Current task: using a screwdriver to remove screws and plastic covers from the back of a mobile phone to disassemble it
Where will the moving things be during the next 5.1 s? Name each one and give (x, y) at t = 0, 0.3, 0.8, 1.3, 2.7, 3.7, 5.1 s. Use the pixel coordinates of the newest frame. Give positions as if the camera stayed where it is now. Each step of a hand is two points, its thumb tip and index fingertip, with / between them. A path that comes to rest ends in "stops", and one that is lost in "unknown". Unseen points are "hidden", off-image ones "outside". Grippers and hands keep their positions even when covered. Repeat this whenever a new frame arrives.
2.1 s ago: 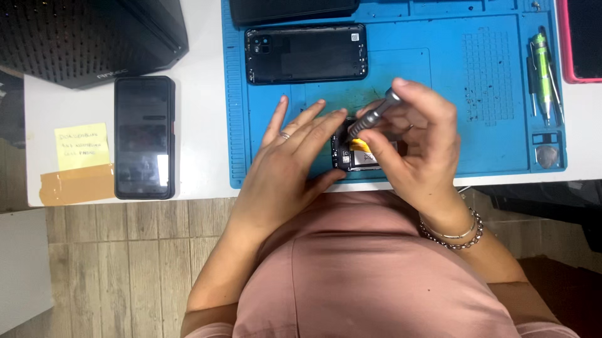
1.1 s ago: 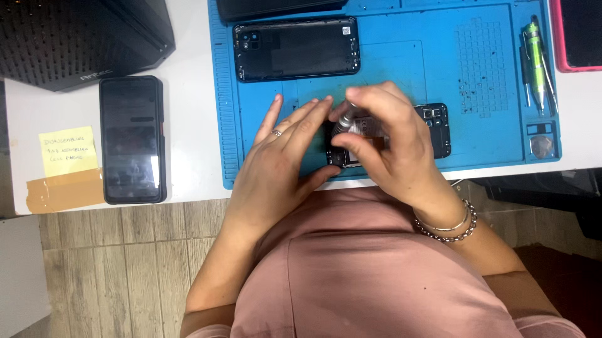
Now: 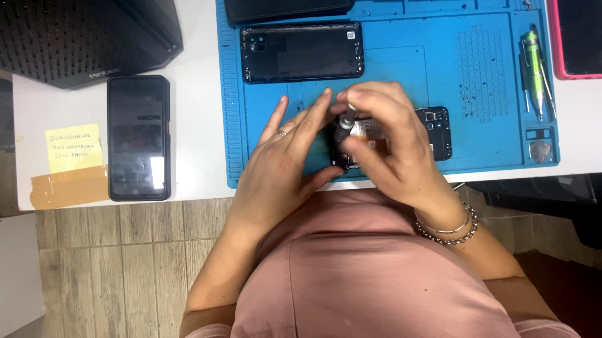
silver precision screwdriver: (346, 122) (348, 121) (347, 118) (345, 119) (390, 117) (373, 128) (353, 142)
left hand: (341, 171)/(328, 94) (339, 171)/(328, 92) (342, 170)/(329, 93) (342, 172)/(329, 95) (319, 135)/(322, 132) (343, 173)/(341, 118) (333, 163)/(345, 129)
right hand: (345, 136)/(351, 97) (334, 147)/(355, 93) (341, 134)/(354, 92) (341, 137)/(352, 96) (374, 137)/(433, 94) (361, 151)/(402, 104) (367, 144)/(361, 124)

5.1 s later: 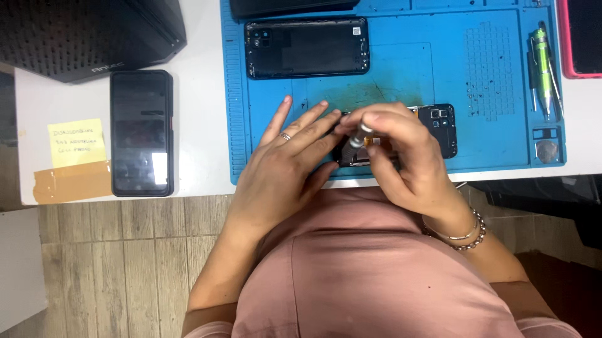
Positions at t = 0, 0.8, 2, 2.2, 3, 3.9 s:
left hand: (337, 160)/(350, 126) (326, 154)/(348, 127) (321, 152)/(345, 127) stops
right hand: (372, 141)/(367, 121) (355, 161)/(368, 115) (355, 156)/(376, 113) (356, 156)/(378, 114) (346, 171)/(367, 126) (354, 156)/(371, 114)

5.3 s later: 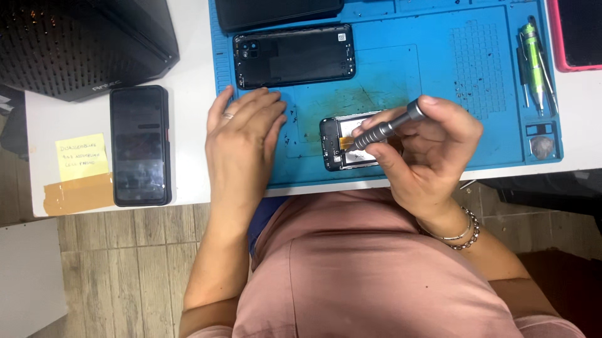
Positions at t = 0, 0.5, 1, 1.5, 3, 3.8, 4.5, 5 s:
silver precision screwdriver: (382, 130) (370, 129) (371, 129) (361, 135) (351, 146) (350, 149) (350, 141) (351, 142)
left hand: (283, 114)/(287, 106) (301, 152)/(288, 130) (303, 149)/(282, 103) (329, 168)/(332, 129) stops
right hand: (373, 147)/(425, 106) (365, 144)/(404, 104) (364, 147)/(403, 105) (359, 149)/(385, 110) (346, 161)/(357, 127) (351, 168)/(360, 133) (340, 160)/(360, 117) (342, 160)/(360, 118)

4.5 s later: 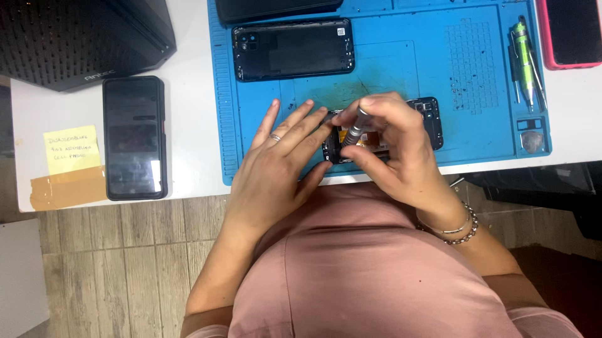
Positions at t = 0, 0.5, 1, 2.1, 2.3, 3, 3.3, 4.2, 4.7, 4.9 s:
silver precision screwdriver: (355, 131) (356, 132) (356, 130) (420, 112) (427, 110) (429, 109) (469, 103) (488, 99) (499, 64) (477, 51)
left hand: (330, 161)/(334, 123) (330, 160)/(335, 122) (331, 161)/(333, 124) (348, 158)/(345, 161) (327, 154)/(336, 152) (285, 96)/(288, 97) (308, 121)/(310, 114) (333, 160)/(335, 94) (378, 177)/(390, 115) (407, 176)/(412, 138)
right hand: (344, 151)/(367, 106) (346, 151)/(366, 107) (352, 148)/(369, 104) (409, 124)/(469, 80) (415, 122)/(482, 79) (415, 121)/(486, 76) (452, 101)/(541, 70) (467, 103)/(543, 69) (473, 72)/(551, 21) (449, 65)/(519, 8)

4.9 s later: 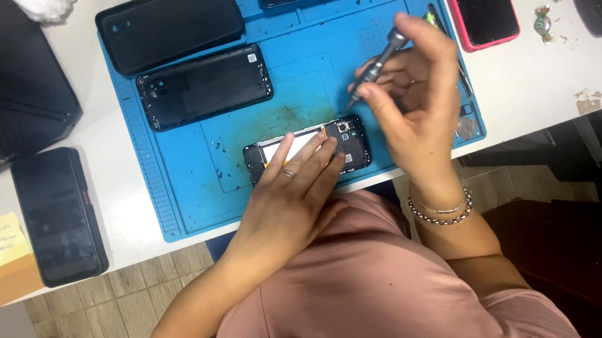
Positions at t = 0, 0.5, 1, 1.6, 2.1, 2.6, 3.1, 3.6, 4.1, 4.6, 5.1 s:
silver precision screwdriver: (375, 68) (360, 79) (349, 90) (346, 92) (348, 89) (346, 87) (347, 81) (348, 82) (355, 76) stops
left hand: (346, 197)/(343, 157) (339, 188)/(340, 154) (333, 186)/(340, 155) (337, 191)/(339, 157) (338, 190)/(340, 158) (340, 194)/(341, 156) (341, 194)/(340, 153) (345, 184)/(343, 149) (345, 190)/(341, 151) (344, 191)/(341, 153) (337, 190)/(342, 155)
right hand: (355, 83)/(400, 22) (345, 88)/(382, 36) (362, 100)/(359, 55) (350, 104)/(355, 54) (359, 104)/(356, 55) (355, 103)/(355, 57) (351, 97)/(355, 47) (345, 99)/(352, 53) (338, 112)/(365, 40) (342, 111)/(365, 43) (359, 93)/(367, 42)

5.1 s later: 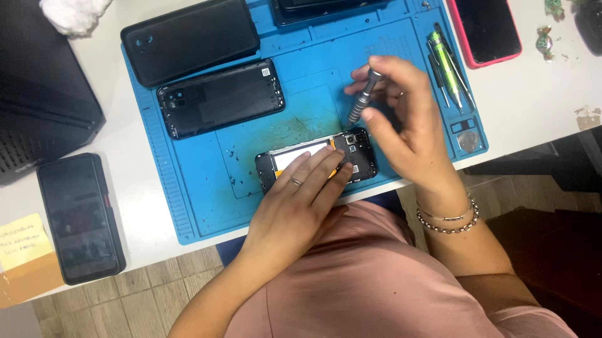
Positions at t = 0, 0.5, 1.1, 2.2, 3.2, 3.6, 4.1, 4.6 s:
silver precision screwdriver: (362, 99) (365, 96) (359, 106) (358, 106) (356, 111) (358, 108) (361, 104) (363, 105)
right hand: (365, 110)/(373, 65) (357, 112)/(380, 61) (361, 117)/(372, 72) (352, 124)/(365, 79) (344, 137)/(363, 81) (382, 112)/(364, 81) (359, 117)/(373, 73) (362, 118)/(376, 74)

